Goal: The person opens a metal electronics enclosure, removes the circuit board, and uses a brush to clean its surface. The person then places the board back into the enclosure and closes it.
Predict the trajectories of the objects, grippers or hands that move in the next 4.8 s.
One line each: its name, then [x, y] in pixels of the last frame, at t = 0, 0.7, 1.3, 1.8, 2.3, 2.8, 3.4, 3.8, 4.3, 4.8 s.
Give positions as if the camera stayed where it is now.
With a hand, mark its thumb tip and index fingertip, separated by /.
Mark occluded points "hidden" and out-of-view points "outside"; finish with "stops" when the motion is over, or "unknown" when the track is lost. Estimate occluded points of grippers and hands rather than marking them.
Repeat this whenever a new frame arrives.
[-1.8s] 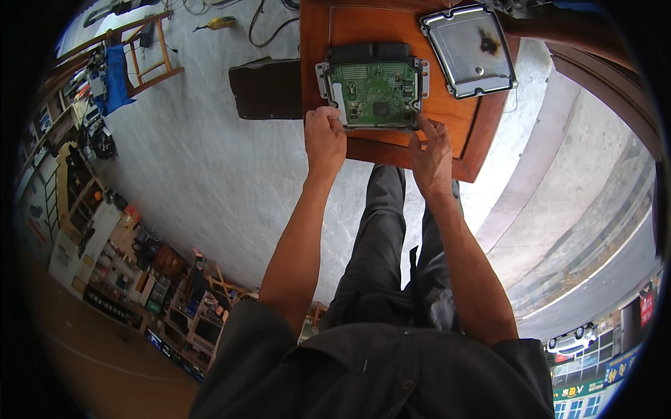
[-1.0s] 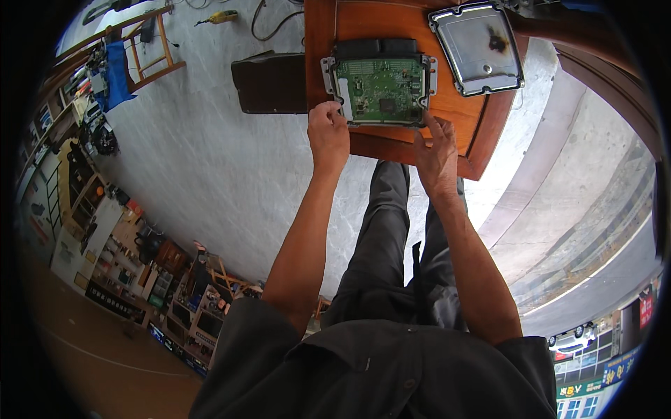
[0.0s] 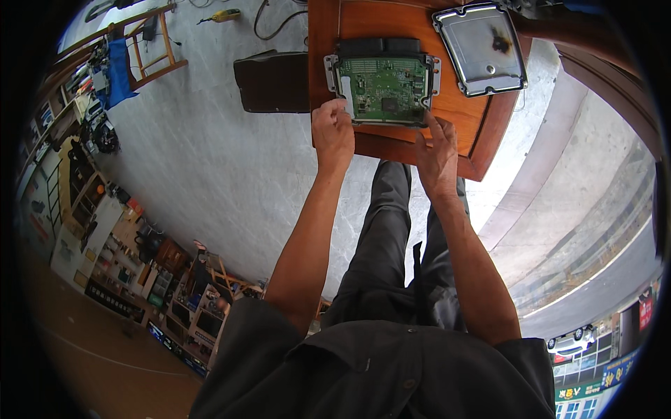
green circuit board with black connector: [383, 84] [383, 84] [384, 85] [382, 89] [290, 124] [376, 152] [467, 151] [473, 156] [481, 168] [475, 166]
gray metal enclosure base with mounting tabs: [383, 89] [383, 89] [383, 89] [383, 89] [383, 89] [383, 89] [383, 90] [383, 86] [443, 60] [471, 53]
left hand: [341, 114]/[345, 104] [338, 88]/[334, 70] [344, 70]/[334, 65] [346, 78]/[345, 70] [247, 134]/[251, 121] [336, 154]/[340, 140] [350, 100]/[347, 105] [346, 100]/[348, 103] [397, 68]/[396, 70] [429, 61]/[428, 65]
right hand: [420, 136]/[428, 114] [422, 135]/[427, 113] [421, 137]/[428, 114] [422, 134]/[427, 114] [428, 130]/[431, 120] [405, 164]/[399, 161] [490, 171]/[480, 160] [494, 179]/[484, 169] [501, 191]/[493, 183] [497, 189]/[489, 180]

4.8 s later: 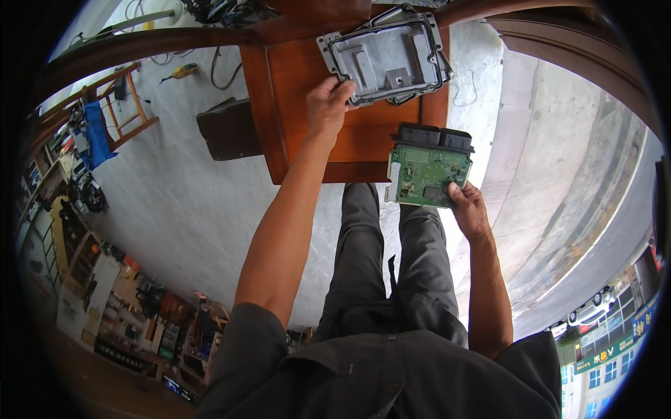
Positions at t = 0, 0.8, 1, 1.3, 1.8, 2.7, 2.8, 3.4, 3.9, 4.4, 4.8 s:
green circuit board with black connector: [430, 168] [376, 109] [367, 114] [357, 135] [412, 230] [491, 335] [505, 348] outside hidden hidden hidden
left hand: [354, 81]/[356, 85] [335, 124]/[344, 124] [330, 132]/[335, 129] [315, 158]/[321, 151] [331, 226]/[353, 210] [423, 359]/[445, 313] [418, 385]/[454, 340] outside/[500, 416] outside outside unknown
right hand: [451, 184]/[442, 177] [406, 119]/[397, 115] [399, 120]/[390, 120] [393, 147]/[386, 148] [533, 218]/[466, 170] [570, 346]/[568, 278] [578, 346]/[577, 280] unknown

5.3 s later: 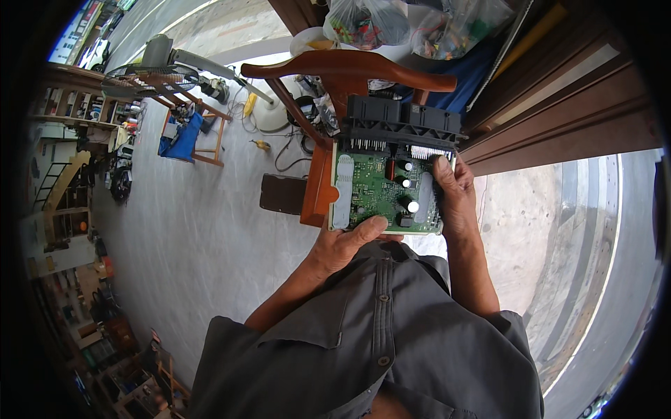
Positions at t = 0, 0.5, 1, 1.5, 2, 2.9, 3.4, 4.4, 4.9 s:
green circuit board with black connector: [394, 170] [390, 168] [382, 164] [376, 164] [332, 161] [280, 177] [263, 176] [225, 207] [243, 248]
left hand: [381, 219]/[386, 192] [380, 215]/[383, 191] [375, 212]/[377, 187] [370, 211]/[372, 187] [330, 205]/[336, 184] [279, 210]/[290, 194] [263, 213]/[275, 197] [232, 240]/[236, 217] [255, 280]/[258, 258]
right hand: [438, 157]/[425, 143] [430, 159]/[421, 142] [422, 151]/[414, 136] [415, 150]/[407, 136] [416, 128]/[426, 95] outside outside outside/[149, 410] outside

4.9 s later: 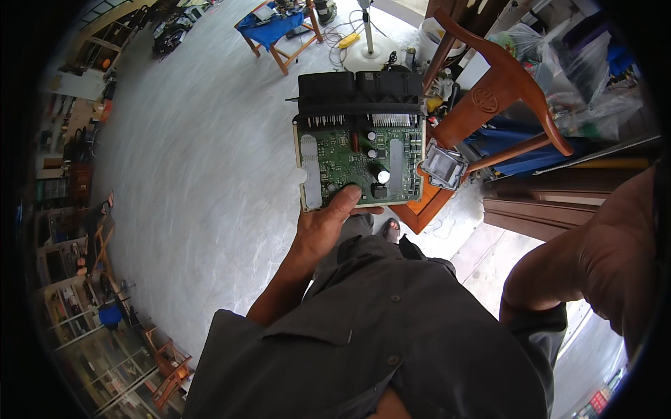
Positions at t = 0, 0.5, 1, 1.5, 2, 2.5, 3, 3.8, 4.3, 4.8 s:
green circuit board with black connector: [360, 145] [347, 185] [354, 178] [368, 172] [410, 178] [396, 197] [360, 191] [322, 213] [327, 208] [325, 200]
left hand: [355, 185]/[363, 165] [348, 228]/[353, 207] [356, 222]/[359, 200] [370, 220]/[372, 194] [391, 248]/[392, 205] [359, 218]/[379, 208] [333, 219]/[350, 205] [301, 254]/[314, 239] [297, 249]/[310, 255] [297, 229]/[313, 225]
right hand: [540, 401]/[559, 403] [528, 407]/[532, 412] [579, 373]/[607, 347] [465, 161]/[454, 144] [466, 181]/[446, 178] [452, 194]/[434, 191] [409, 190]/[398, 177] [373, 224]/[371, 191] [374, 223]/[377, 184] [372, 212]/[374, 179]

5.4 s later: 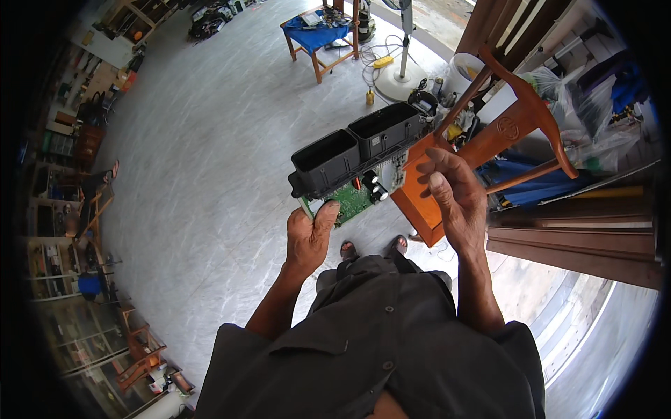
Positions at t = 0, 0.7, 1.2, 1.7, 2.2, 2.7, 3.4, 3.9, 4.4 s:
green circuit board with black connector: [354, 168] [374, 190] [389, 194] [360, 172] [381, 168] [375, 205] [383, 209] [377, 207] [373, 201]
left hand: [333, 204]/[336, 207] [343, 206]/[360, 200] [363, 207]/[381, 203] [356, 203]/[360, 204] [393, 222]/[386, 199] [331, 207]/[329, 199] [340, 212]/[359, 211] [331, 210]/[339, 226] [329, 203]/[337, 217]
right hand: [433, 176]/[431, 153] [419, 168]/[416, 151] [427, 167]/[414, 164] [410, 190]/[421, 158] [381, 199]/[401, 158] [426, 202]/[407, 181] [416, 210]/[412, 189] [411, 208]/[415, 174] [414, 193]/[413, 169]

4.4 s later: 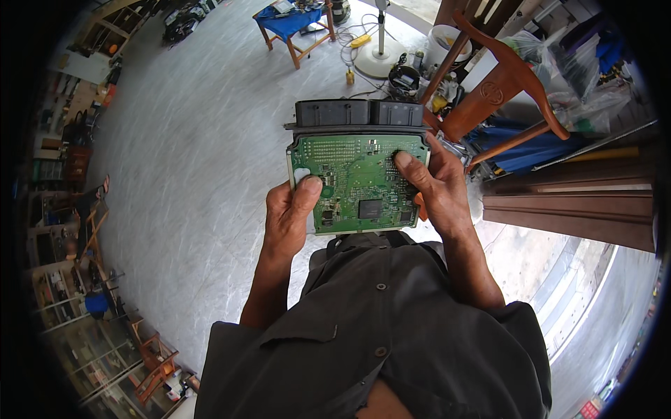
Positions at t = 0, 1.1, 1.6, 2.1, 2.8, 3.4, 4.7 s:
green circuit board with black connector: [359, 170] [362, 162] [359, 175] [362, 176] [339, 177] [329, 179] [359, 160]
left hand: [313, 177]/[324, 191] [333, 190]/[342, 183] [285, 178]/[332, 174] [305, 171]/[339, 162] [284, 178]/[318, 169] [276, 188]/[307, 174] [286, 157]/[325, 146]
right hand: [399, 157]/[396, 134] [385, 160]/[394, 128] [411, 140]/[400, 133] [409, 143]/[386, 149] [387, 171]/[377, 184] [371, 175]/[364, 176] [411, 189]/[401, 173]

